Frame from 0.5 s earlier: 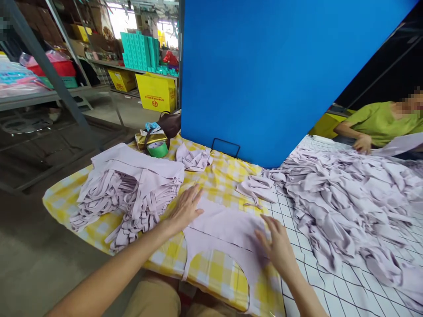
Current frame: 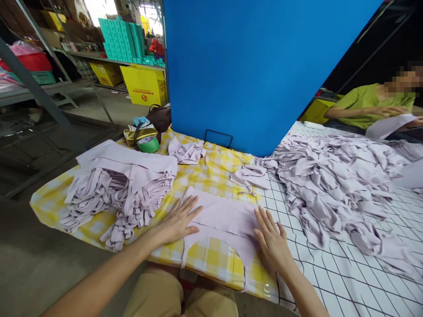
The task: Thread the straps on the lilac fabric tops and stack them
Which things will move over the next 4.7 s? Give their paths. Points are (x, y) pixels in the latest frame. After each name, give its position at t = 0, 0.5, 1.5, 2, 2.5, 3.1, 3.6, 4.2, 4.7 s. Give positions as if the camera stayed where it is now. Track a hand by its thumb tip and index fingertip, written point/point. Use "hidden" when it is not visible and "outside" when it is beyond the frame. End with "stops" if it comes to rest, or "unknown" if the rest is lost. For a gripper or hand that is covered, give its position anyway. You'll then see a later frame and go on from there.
lilac strappy top: (223, 220) (223, 222) (218, 220) (220, 225) (219, 226) (218, 224) (219, 223) (216, 217) (216, 214)
left hand: (196, 227)/(203, 207) (196, 236)/(204, 213) (251, 305)/(265, 277) outside outside/(270, 315) (254, 297)/(256, 309) (246, 283)/(242, 288) (233, 233)/(235, 232) (235, 226)/(235, 228)
right hand: (257, 231)/(253, 214) (257, 306)/(248, 296) unknown

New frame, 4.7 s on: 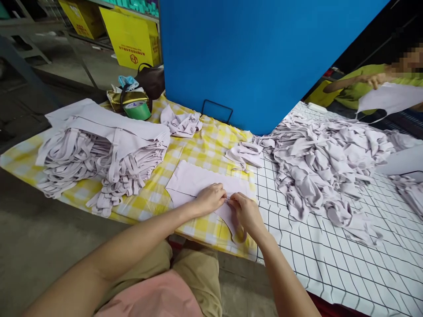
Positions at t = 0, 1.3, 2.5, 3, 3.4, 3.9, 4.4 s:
lilac strappy top: (208, 187) (208, 188) (213, 194) (208, 195) (207, 195) (196, 194) (198, 191)
left hand: (225, 199)/(225, 201) (225, 200)/(224, 201) (178, 204)/(189, 187) (177, 215)/(185, 201) (176, 216)/(184, 201) (176, 216)/(184, 202) (178, 205)/(186, 202)
right hand: (233, 199)/(230, 206) (230, 200)/(225, 203) (185, 257)/(186, 245) (176, 278)/(174, 267) unknown

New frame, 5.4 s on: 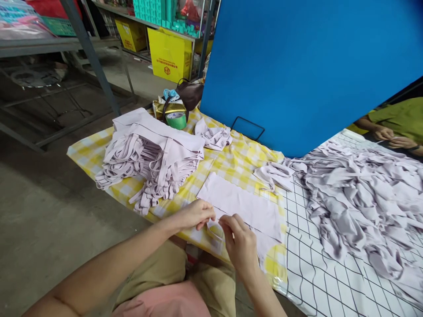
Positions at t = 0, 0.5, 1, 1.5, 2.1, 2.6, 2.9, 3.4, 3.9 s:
left hand: (215, 216)/(212, 223) (221, 205)/(221, 207) (225, 204)/(224, 205) (225, 202)/(222, 205) (223, 201)/(222, 205) (212, 212)/(221, 210) (209, 206)/(221, 202) (206, 197)/(215, 193) (218, 199)/(224, 186)
right hand: (225, 221)/(219, 223) (229, 204)/(228, 209) (230, 205)/(228, 209) (232, 204)/(228, 207) (227, 200)/(225, 203) (222, 247)/(221, 244) (208, 270)/(207, 256) (212, 276)/(209, 262) (260, 219)/(260, 205)

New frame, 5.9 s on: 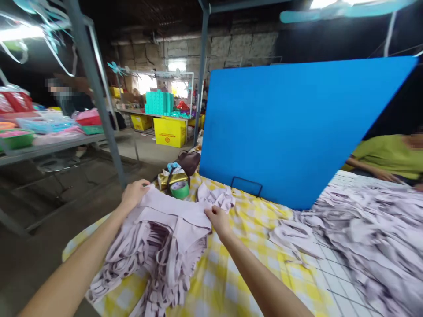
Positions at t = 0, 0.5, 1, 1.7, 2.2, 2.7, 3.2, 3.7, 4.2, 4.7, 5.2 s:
right hand: (210, 210)/(216, 217) (274, 247)/(273, 238) outside (421, 296)/(409, 290) (299, 286)/(293, 282) outside outside outside outside outside outside

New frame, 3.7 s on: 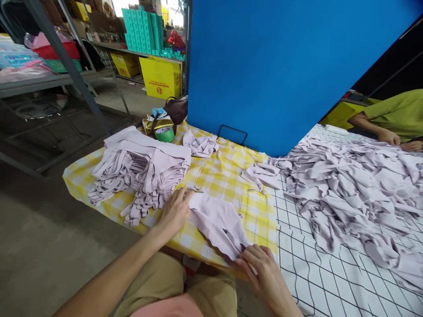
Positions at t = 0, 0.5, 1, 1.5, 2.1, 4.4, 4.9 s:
lilac strappy top: (219, 225) (222, 226) (216, 221) (215, 219) (216, 221) (251, 278) (227, 228)
left hand: (186, 206)/(195, 197) (197, 207)/(200, 211) (196, 195)/(196, 198) (195, 189)/(199, 190) (183, 217)/(189, 225) (178, 206)/(173, 204) (200, 190)/(203, 187)
right hand: (236, 258)/(242, 270) (254, 249)/(251, 248) (231, 248)/(228, 238) (224, 247)/(221, 241) (215, 235)/(211, 238) (321, 269)/(333, 274) (265, 214)/(270, 218)

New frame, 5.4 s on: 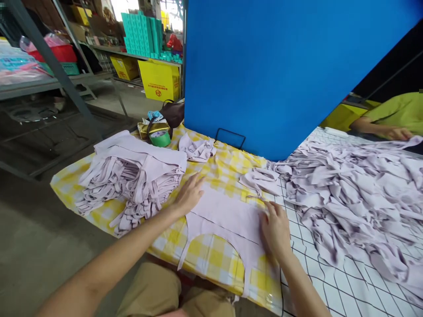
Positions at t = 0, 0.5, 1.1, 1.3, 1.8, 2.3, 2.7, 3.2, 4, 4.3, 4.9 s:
lilac strappy top: (225, 223) (227, 221) (220, 215) (223, 216) (221, 215) (220, 214) (220, 213) (220, 216) (224, 219) stops
left hand: (203, 192)/(209, 179) (200, 217)/(205, 200) (256, 262)/(262, 240) (255, 261)/(261, 240) (256, 268)/(261, 240) (256, 272)/(261, 240) (257, 272)/(261, 239) (255, 268)/(261, 239) (285, 280)/(270, 290) (273, 266)/(262, 280) (268, 273)/(271, 274)
right hand: (261, 210)/(259, 201) (270, 254)/(265, 250) (234, 315)/outside outside outside (232, 296)/(227, 289) outside outside (280, 285)/(271, 272) (269, 279)/(261, 261) (265, 275)/(254, 261)

